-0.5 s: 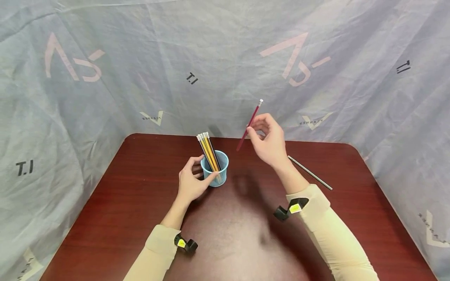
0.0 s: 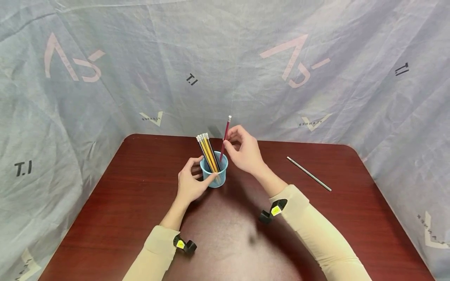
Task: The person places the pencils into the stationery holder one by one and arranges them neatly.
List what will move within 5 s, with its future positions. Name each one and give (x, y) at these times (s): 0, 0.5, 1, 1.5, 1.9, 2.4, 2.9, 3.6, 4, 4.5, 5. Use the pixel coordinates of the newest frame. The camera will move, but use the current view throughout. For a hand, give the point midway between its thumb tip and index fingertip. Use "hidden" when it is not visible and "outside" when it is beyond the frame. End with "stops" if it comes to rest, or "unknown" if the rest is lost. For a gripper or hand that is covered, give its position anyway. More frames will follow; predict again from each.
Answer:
red pencil: (225, 140) (214, 151) (211, 154) (211, 153) (208, 152) (209, 153) stops
right hand: (228, 139) (218, 151) (214, 154) (212, 156) (211, 155) (212, 157) (237, 144) (290, 146) (304, 155) (307, 164) (307, 169)

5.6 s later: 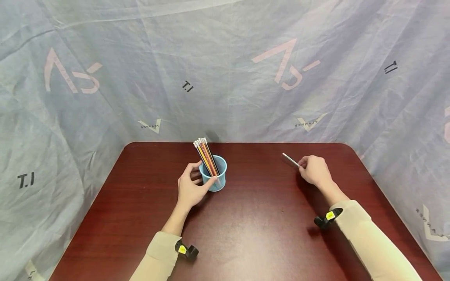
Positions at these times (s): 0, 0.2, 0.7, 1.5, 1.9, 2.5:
gray-green pencil: (302, 168) (295, 162) (279, 142) (228, 140) (217, 152) (212, 157)
right hand: (302, 165) (296, 158) (281, 138) (231, 138) (220, 148) (215, 155)

